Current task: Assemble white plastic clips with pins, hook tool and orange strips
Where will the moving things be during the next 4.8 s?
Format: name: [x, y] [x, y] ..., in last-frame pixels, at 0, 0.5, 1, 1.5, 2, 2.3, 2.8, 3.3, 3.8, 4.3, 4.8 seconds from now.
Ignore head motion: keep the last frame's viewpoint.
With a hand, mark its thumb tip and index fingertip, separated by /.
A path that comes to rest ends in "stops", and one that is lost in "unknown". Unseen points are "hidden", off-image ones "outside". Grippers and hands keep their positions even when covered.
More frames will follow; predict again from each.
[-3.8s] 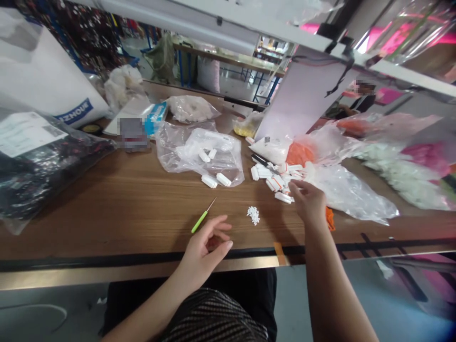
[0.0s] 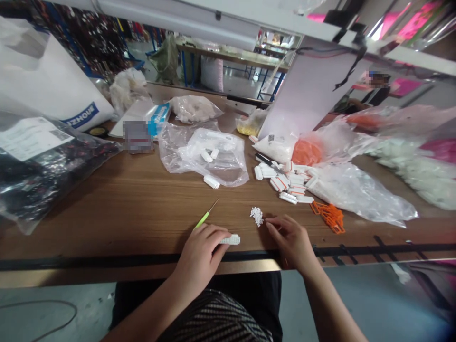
white plastic clip: [228, 239] [226, 235] [224, 234] [221, 233] [219, 231] [220, 236] [223, 237] [219, 235] [217, 234] [217, 233] [225, 234]
left hand: [227, 242]/[234, 239] [224, 240]/[229, 235] [223, 238]/[226, 234] [221, 238]/[224, 233] [217, 236]/[218, 233] [217, 237]/[219, 236] [217, 239]/[221, 243] [223, 239]/[222, 238] [219, 239]/[218, 237] [218, 239]/[218, 236] [221, 239]/[219, 237]
right hand: [268, 225]/[263, 225] [262, 213]/[259, 218] [269, 211]/[267, 217] [269, 209]/[266, 215] [267, 209]/[265, 212] [267, 208]/[266, 210] [267, 207]/[268, 212] [227, 234]/[226, 240] [225, 233]/[223, 238] [225, 239]/[217, 238] [252, 200]/[250, 203]

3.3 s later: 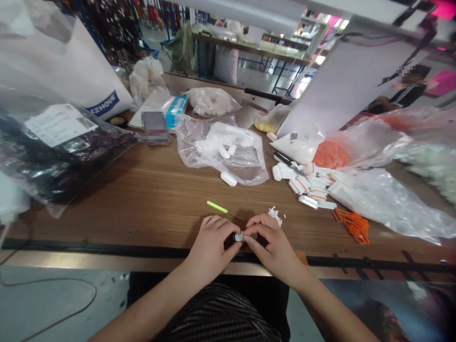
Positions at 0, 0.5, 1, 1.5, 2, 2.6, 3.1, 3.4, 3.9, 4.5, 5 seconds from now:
right hand: [246, 235]/[245, 241] [243, 233]/[241, 239] [244, 240]/[235, 238] [269, 201]/[267, 203] [242, 236]/[242, 242] [244, 237]/[239, 240] [280, 208]/[275, 211] [288, 216]/[284, 220] [253, 229]/[254, 235] [247, 235]/[243, 240] [281, 211]/[277, 213]

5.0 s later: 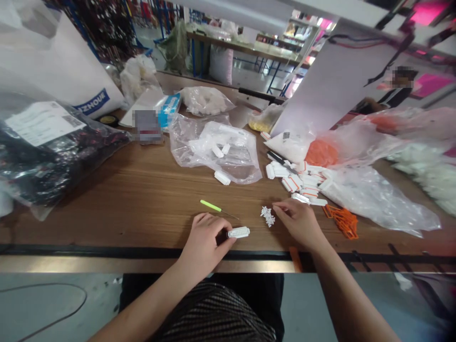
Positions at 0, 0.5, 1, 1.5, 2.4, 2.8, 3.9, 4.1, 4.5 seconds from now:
right hand: [274, 208]/[270, 211] [271, 209]/[268, 213] [279, 207]/[276, 210] [273, 209]/[272, 213] [238, 229]/[239, 236] [239, 229]/[240, 238] [239, 237]/[234, 239] [249, 229]/[244, 232] [276, 206]/[273, 210]

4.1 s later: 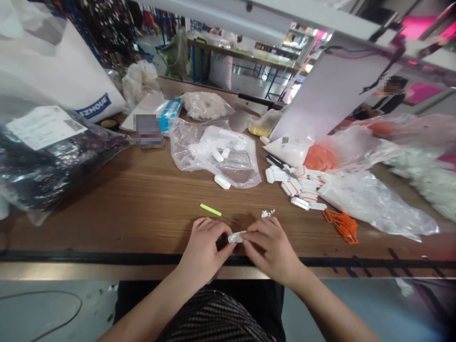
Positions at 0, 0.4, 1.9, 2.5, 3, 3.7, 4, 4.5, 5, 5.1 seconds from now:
right hand: [251, 234]/[245, 236] [277, 211]/[274, 214] [238, 244]/[233, 247] [272, 210]/[267, 212] [272, 211]/[272, 217] [240, 237]/[239, 243] [243, 239]/[237, 242] [281, 219]/[277, 222] [280, 220]/[280, 226] [285, 218]/[284, 223]

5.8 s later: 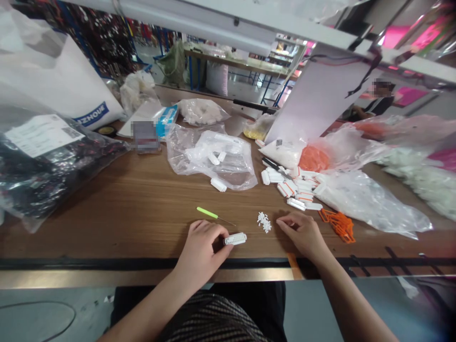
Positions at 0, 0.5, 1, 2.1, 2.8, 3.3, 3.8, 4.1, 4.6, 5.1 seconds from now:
right hand: [279, 220]/[279, 227] [236, 237]/[238, 244] [235, 237]/[234, 243] [267, 216]/[266, 222] [268, 216]/[267, 222] [277, 209]/[273, 209] [271, 208]/[271, 212] [250, 229]/[252, 235] [239, 236]/[241, 241] [239, 236]/[240, 242]

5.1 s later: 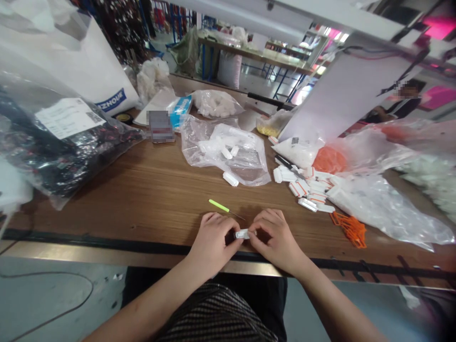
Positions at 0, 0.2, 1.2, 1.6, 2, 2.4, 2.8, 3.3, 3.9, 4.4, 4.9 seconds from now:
right hand: [251, 231]/[252, 236] [251, 231]/[252, 237] [284, 225]/[281, 230] [288, 221]/[286, 227] [289, 222]/[289, 230] [286, 222]/[283, 227] [271, 224]/[270, 229] [252, 230]/[252, 236] [257, 233]/[251, 237] [283, 223]/[280, 229] [283, 224]/[282, 231]

